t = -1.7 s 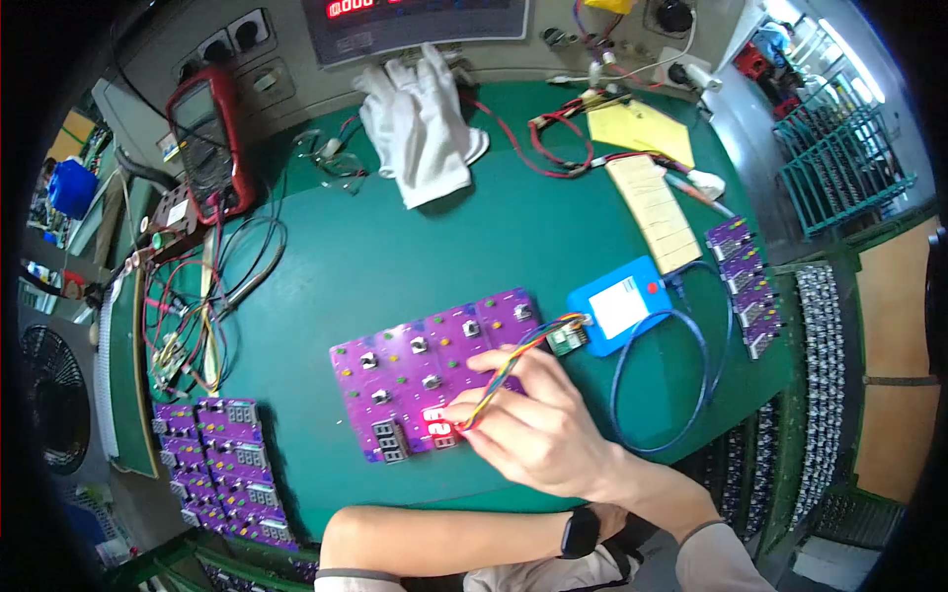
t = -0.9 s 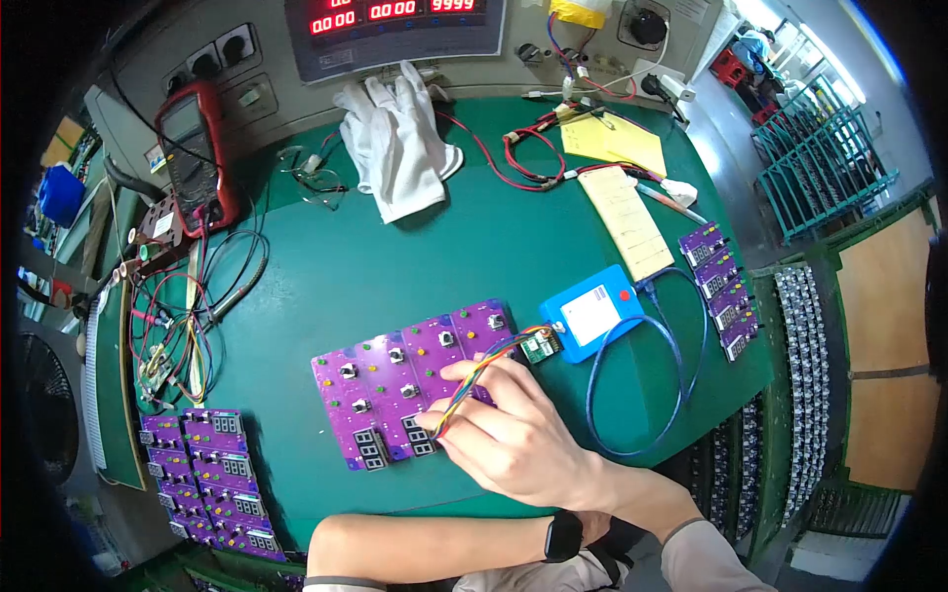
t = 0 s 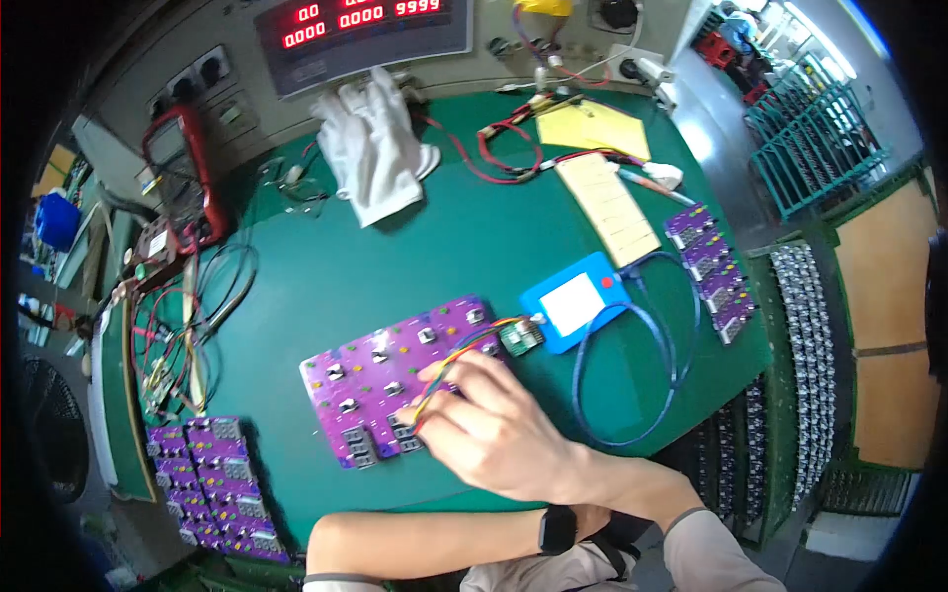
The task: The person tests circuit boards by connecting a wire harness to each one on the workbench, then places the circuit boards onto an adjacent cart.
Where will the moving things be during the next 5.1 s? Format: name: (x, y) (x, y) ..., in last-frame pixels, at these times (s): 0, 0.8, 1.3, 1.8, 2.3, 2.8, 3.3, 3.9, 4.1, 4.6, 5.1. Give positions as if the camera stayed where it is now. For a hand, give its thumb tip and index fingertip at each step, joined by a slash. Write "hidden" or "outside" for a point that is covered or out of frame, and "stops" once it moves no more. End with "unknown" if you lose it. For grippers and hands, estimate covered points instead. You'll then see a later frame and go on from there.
multicolored wire harness: (452, 357) (459, 367) (461, 367) (461, 369) (460, 367) (465, 357) (463, 359) (462, 354) (462, 355) (492, 310) (549, 269)
right hand: (435, 438)/(420, 414) (437, 427)/(424, 418) (436, 426)/(422, 417) (436, 427)/(422, 415) (436, 428)/(420, 418) (438, 427)/(421, 417) (437, 428)/(420, 418) (430, 428)/(423, 420) (430, 428)/(423, 420) (446, 417)/(442, 402) (513, 399)/(498, 362)

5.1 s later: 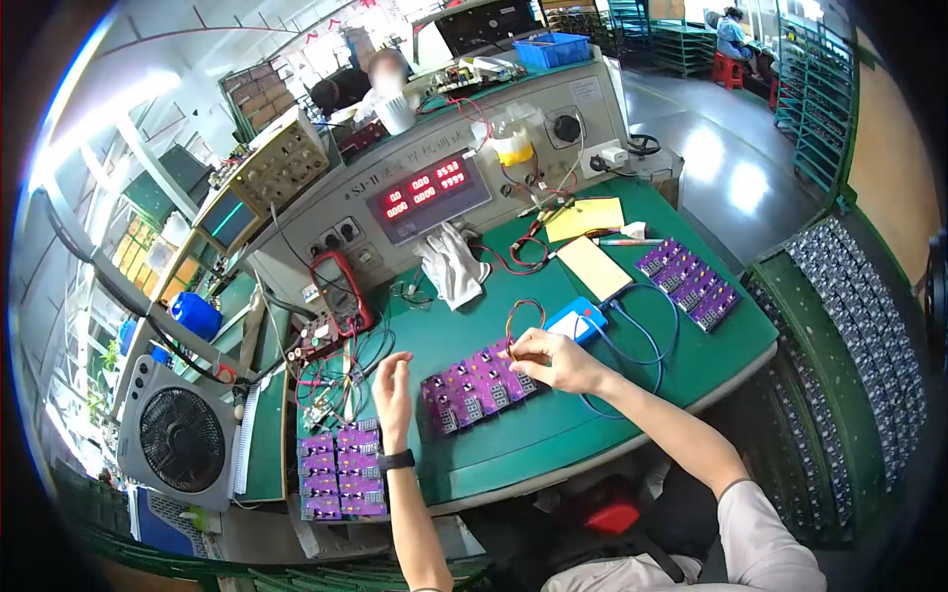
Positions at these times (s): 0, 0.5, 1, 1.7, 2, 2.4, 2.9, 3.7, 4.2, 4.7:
multicolored wire harness: (520, 303) (492, 321) (502, 339) stops
left hand: (403, 362)/(410, 355) (434, 352)/(441, 349) (431, 332)/(446, 340) (442, 338)/(452, 343) (439, 362)/(443, 352) (452, 373)/(458, 360) (455, 375)/(460, 361) (457, 374)/(461, 362) (454, 376)/(458, 362) (479, 426)/(472, 394)
right hand: (515, 369)/(507, 354) (498, 384)/(487, 375) (496, 396)/(492, 387) (497, 403)/(487, 395) stops

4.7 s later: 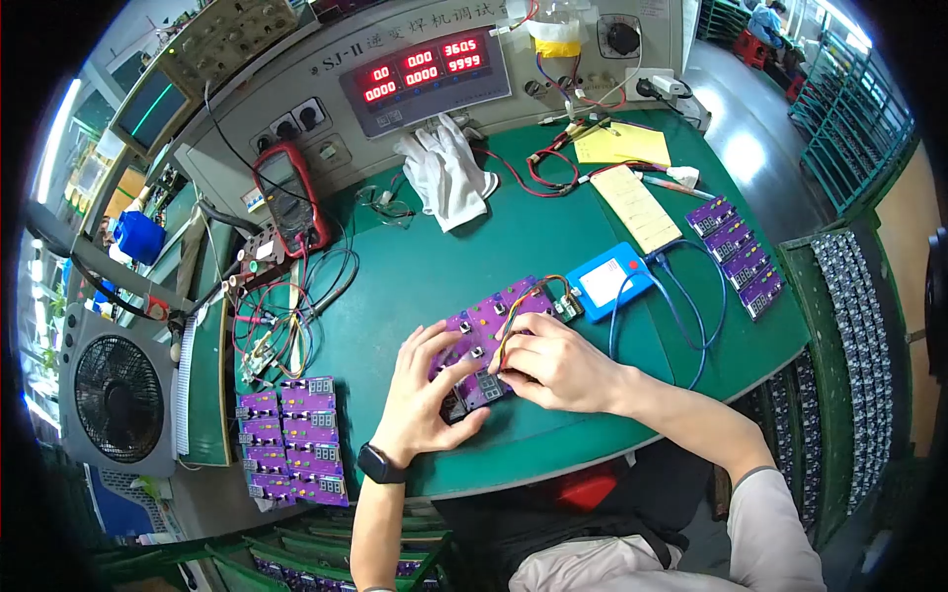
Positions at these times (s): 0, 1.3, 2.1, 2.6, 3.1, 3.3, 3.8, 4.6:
left hand: (480, 407)/(474, 363) (483, 408)/(491, 376) stops

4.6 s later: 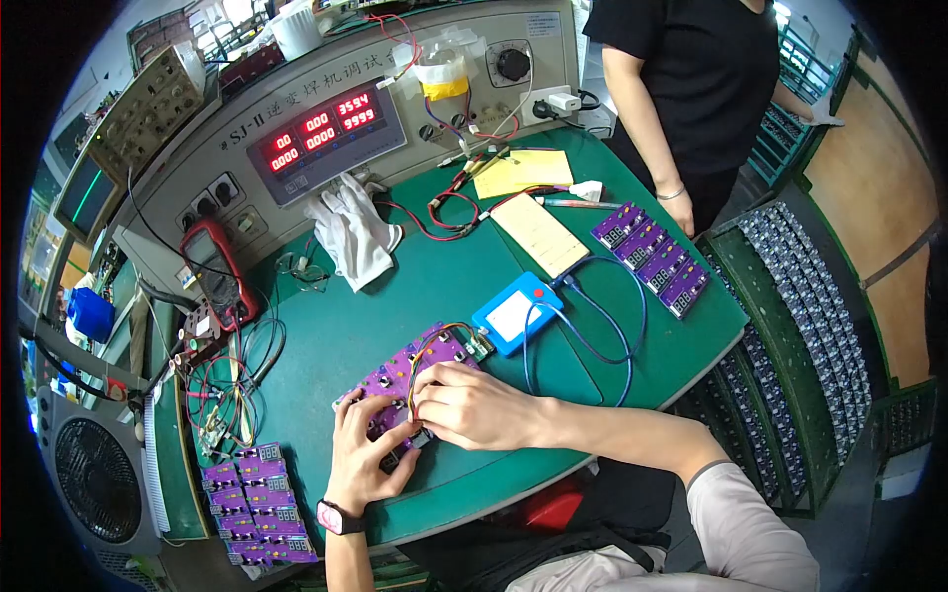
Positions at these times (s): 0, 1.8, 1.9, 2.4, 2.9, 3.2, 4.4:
multicolored wire harness: (427, 343) hidden hidden (426, 343) (430, 342) (405, 370) (408, 381)

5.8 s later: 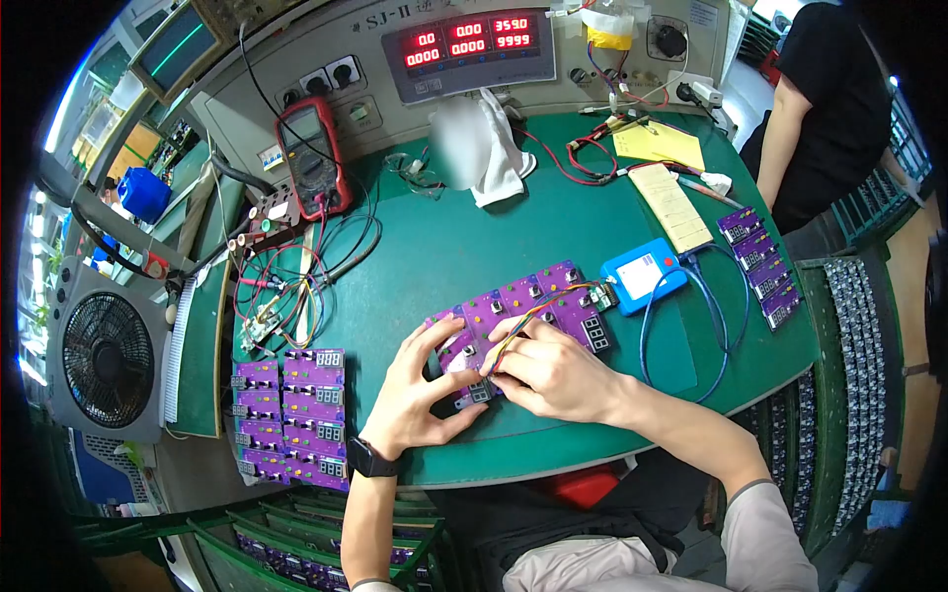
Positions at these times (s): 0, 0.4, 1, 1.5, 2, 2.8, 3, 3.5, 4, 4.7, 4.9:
purple circuit board panel: (515, 333) (515, 333) (515, 333) (510, 331) (507, 318) (470, 346) (448, 389) outside outside outside outside
multicolored wire harness: (533, 311) (541, 307) (547, 302) (566, 250) (574, 207) (563, 202) stops
left hand: (475, 408)/(476, 378) (477, 408)/(483, 380) (474, 408)/(477, 381) (477, 410)/(465, 366) (438, 361)/(422, 322) (439, 390)/(397, 363) (403, 449)/(378, 419) outside outside outside outside
right hand: (502, 384)/(495, 371) (501, 384)/(495, 368) (501, 385)/(493, 369) (500, 336)/(499, 313) (512, 298)/(523, 274) (490, 337)/(479, 304) (475, 398)/(454, 350) outside/(410, 583) outside outside outside

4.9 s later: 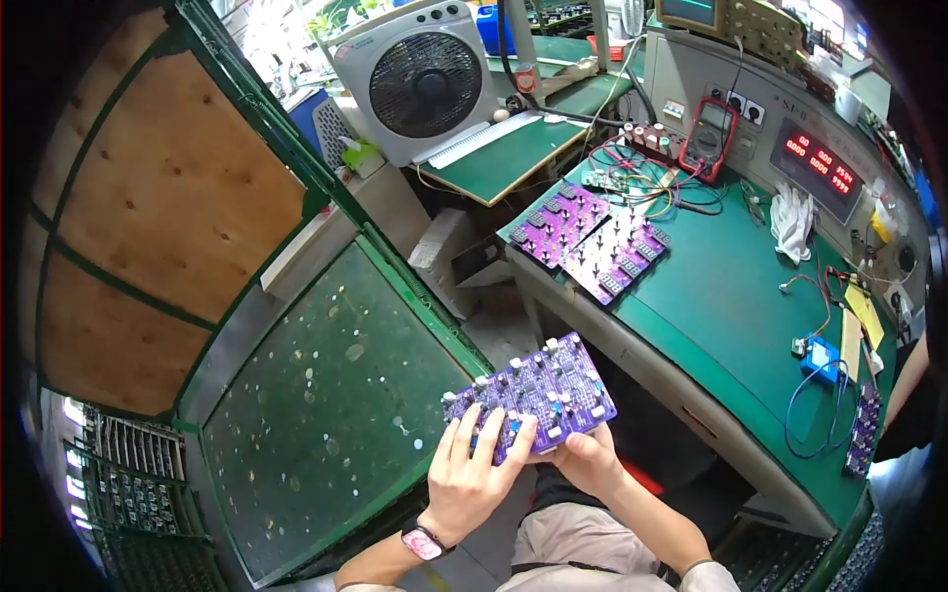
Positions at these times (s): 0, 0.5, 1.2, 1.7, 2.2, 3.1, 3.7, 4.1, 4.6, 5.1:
purple circuit board panel: (530, 400) (535, 388) (438, 391) (405, 392) (416, 396) (422, 400) (417, 402) (370, 393) (393, 405) (413, 403)
left hand: (501, 451)/(531, 420) (520, 453)/(530, 408) (415, 369)/(431, 365) (389, 372)/(402, 369) (395, 375)/(402, 366) (400, 385)/(402, 364) (442, 356)/(453, 345) (359, 338)/(369, 333) (333, 427)/(331, 420) (358, 441)/(361, 432)
right hand: (569, 441)/(551, 380) (562, 418)/(547, 380) (465, 403)/(462, 369) (535, 418)/(520, 405) (569, 425)/(557, 422) (590, 423)/(580, 423) (587, 436)/(578, 436) (584, 449)/(575, 448) (569, 468)/(557, 467) (608, 462)/(596, 461)

